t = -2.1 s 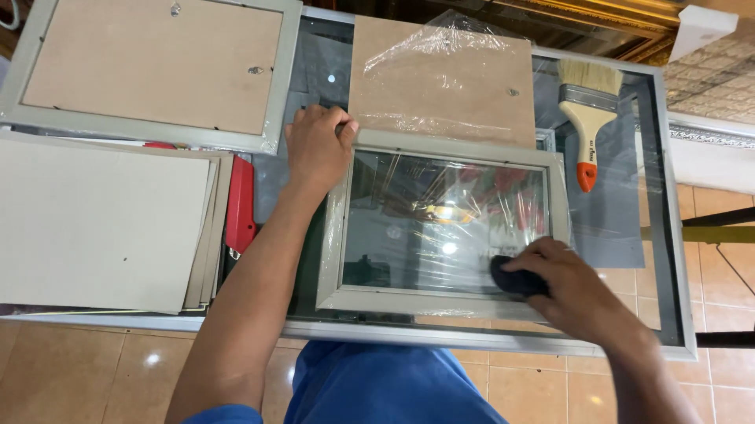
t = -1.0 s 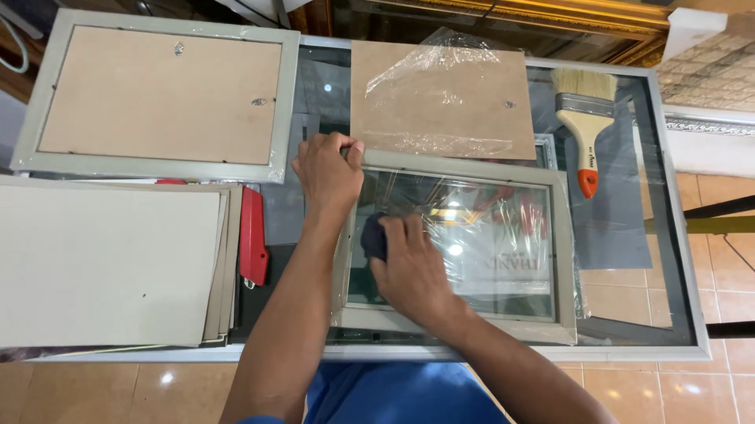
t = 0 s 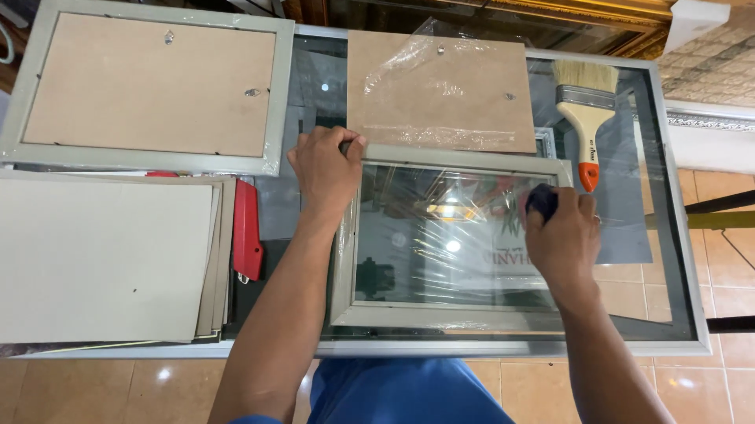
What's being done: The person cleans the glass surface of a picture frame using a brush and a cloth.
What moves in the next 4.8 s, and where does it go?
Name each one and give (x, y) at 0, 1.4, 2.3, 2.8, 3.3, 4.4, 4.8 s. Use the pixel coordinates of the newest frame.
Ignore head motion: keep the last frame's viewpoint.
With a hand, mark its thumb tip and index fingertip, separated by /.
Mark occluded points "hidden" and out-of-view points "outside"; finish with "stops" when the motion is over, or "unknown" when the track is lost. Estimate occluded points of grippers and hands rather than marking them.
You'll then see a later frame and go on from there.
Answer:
dark navy cloth: (541, 203) (541, 192) (427, 282) (544, 231) (463, 196) (420, 181) (511, 184)
right hand: (525, 214)/(542, 191) (534, 194)/(535, 177) (452, 304)/(419, 275) (527, 242)/(539, 215) (462, 216)/(472, 186) (427, 206)/(430, 187) (502, 199)/(511, 176)

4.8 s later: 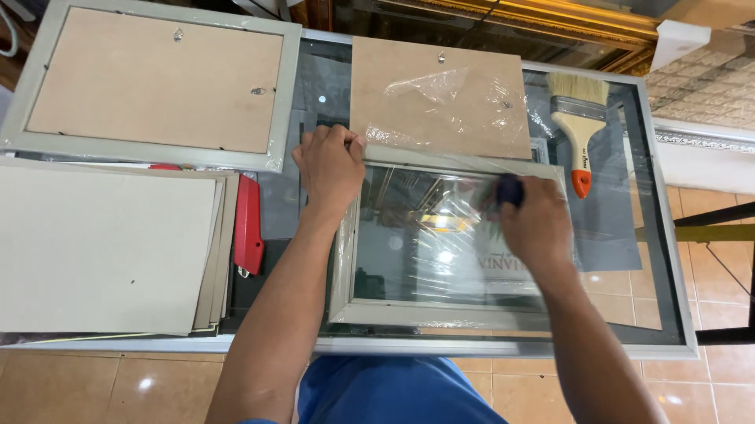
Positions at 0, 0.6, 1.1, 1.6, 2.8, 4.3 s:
dark navy cloth: (508, 191) (374, 187) (470, 191) (464, 202) (442, 191) (507, 292)
left hand: (361, 139)/(353, 142) (363, 141)/(356, 142) (426, 165)/(416, 145) (469, 219)/(457, 187) (448, 192)/(428, 169) (490, 290)/(494, 283)
right hand: (500, 205)/(509, 183) (390, 207)/(374, 181) (462, 220)/(465, 189) (486, 213)/(483, 191) (527, 199)/(535, 186) (548, 212)/(552, 187)

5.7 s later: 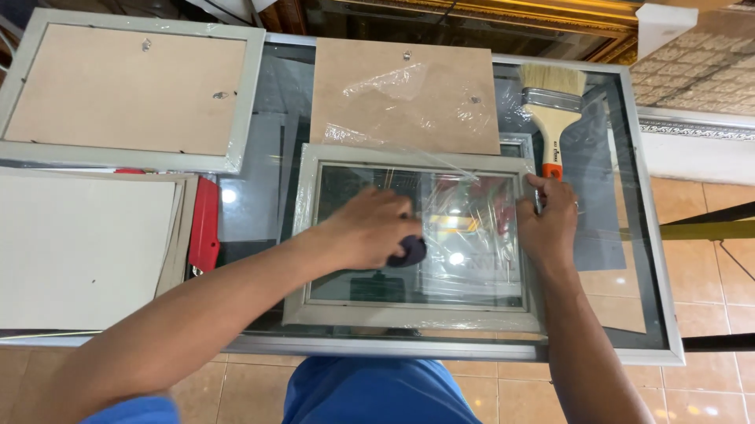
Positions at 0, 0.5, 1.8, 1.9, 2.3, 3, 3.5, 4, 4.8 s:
dark navy cloth: (408, 250) (428, 223) hidden hidden hidden hidden (471, 217) (511, 195) (312, 261)
left hand: (399, 259)/(412, 238) (421, 230)/(410, 204) (433, 207)/(425, 189) (487, 204)/(477, 187) (370, 198)/(356, 182) (515, 201)/(507, 189) (480, 238)/(458, 219) (329, 154)/(320, 139) (301, 156)/(294, 149)
right hand: (526, 202)/(528, 180) (523, 203)/(526, 182) (520, 202)/(524, 182) (520, 202)/(525, 181) (520, 203)/(523, 182) (525, 200)/(526, 180) (524, 199)/(527, 172) (502, 210)/(514, 174) (331, 281)/(309, 257)

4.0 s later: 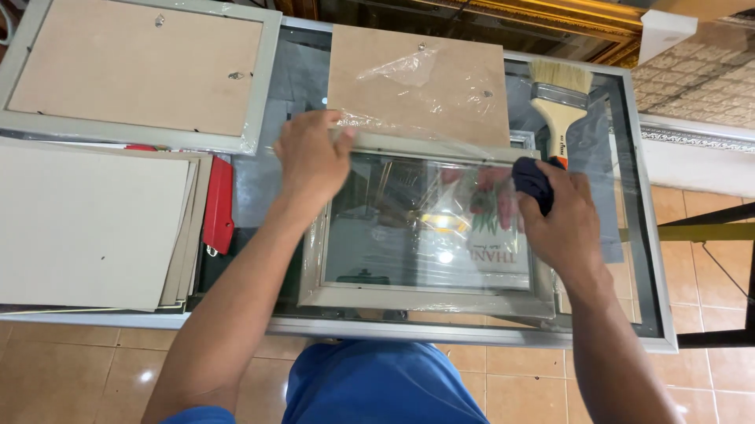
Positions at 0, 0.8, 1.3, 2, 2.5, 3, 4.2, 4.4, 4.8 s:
dark navy cloth: (532, 183) (338, 238) (508, 271) (521, 253) (364, 221) (354, 201) (344, 279) (339, 185) (459, 175)
left hand: (357, 134)/(348, 119) (325, 136)/(318, 129) (333, 136)/(319, 131) (334, 138)/(321, 133) (334, 138)/(321, 133) (331, 137)/(319, 131) (322, 132)/(321, 133) (323, 132)/(321, 134) (343, 136)/(323, 132)
right hand: (523, 197)/(536, 163) (356, 257)/(334, 234) (491, 297)/(484, 267) (502, 267)/(507, 242) (369, 237)/(375, 215) (362, 223)/(376, 195) (357, 299)/(342, 269) (345, 205)/(344, 185) (457, 187)/(460, 171)

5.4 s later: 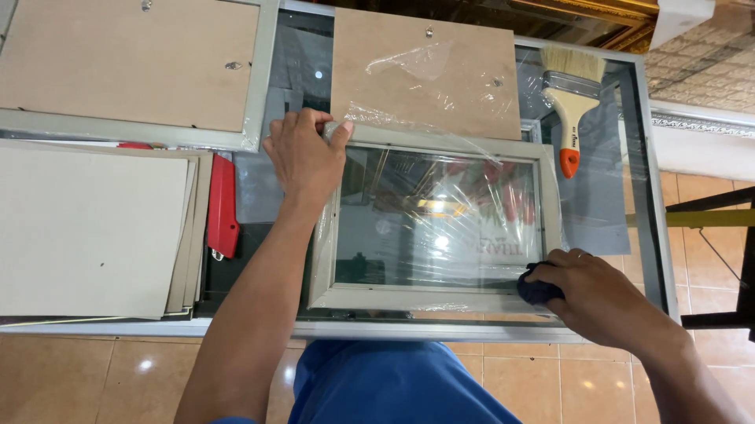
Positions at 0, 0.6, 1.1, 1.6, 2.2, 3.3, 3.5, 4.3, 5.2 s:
dark navy cloth: (538, 285) (370, 257) (451, 233) (484, 238) (360, 211) (521, 178) (409, 164) (397, 177) (362, 148)
left hand: (349, 126)/(327, 121) (349, 127)/(326, 122) (348, 127)/(326, 123) (352, 129)/(330, 124) (350, 128)/(327, 121) (352, 128)/(329, 123) (349, 127)/(325, 122) (334, 121)/(325, 121) (342, 123)/(328, 122)
right hand: (538, 301)/(525, 279) (397, 275)/(368, 260) (475, 251)/(439, 233) (500, 256)/(472, 235) (396, 225)/(364, 212) (501, 193)/(519, 172) (407, 187)/(419, 156) (400, 197)/(406, 162) (369, 170)/(367, 150)

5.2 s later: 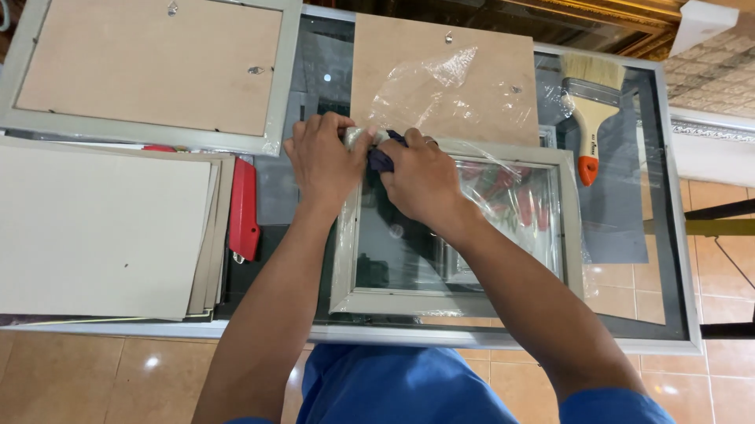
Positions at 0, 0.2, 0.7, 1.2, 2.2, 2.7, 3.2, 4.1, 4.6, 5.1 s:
dark navy cloth: (382, 154) (467, 172) (547, 269) (380, 258) (500, 180) (370, 154) (421, 233) (442, 206) (449, 196) (437, 200)
left hand: (363, 130)/(349, 128) (374, 138)/(348, 127) (372, 136)/(346, 127) (371, 135)/(344, 126) (375, 137)/(350, 129) (350, 127)/(347, 127) (370, 127)/(356, 109) (459, 195)/(447, 178) (455, 189)/(448, 173) (454, 193)/(435, 169)
right hand: (388, 177)/(387, 156) (465, 189)/(463, 169) (557, 286)/(536, 260) (405, 278)/(385, 269) (489, 196)/(504, 172) (379, 177)/(373, 151) (418, 250)/(406, 206) (469, 205)/(470, 188) (475, 196)/(474, 183) (457, 197)/(459, 188)

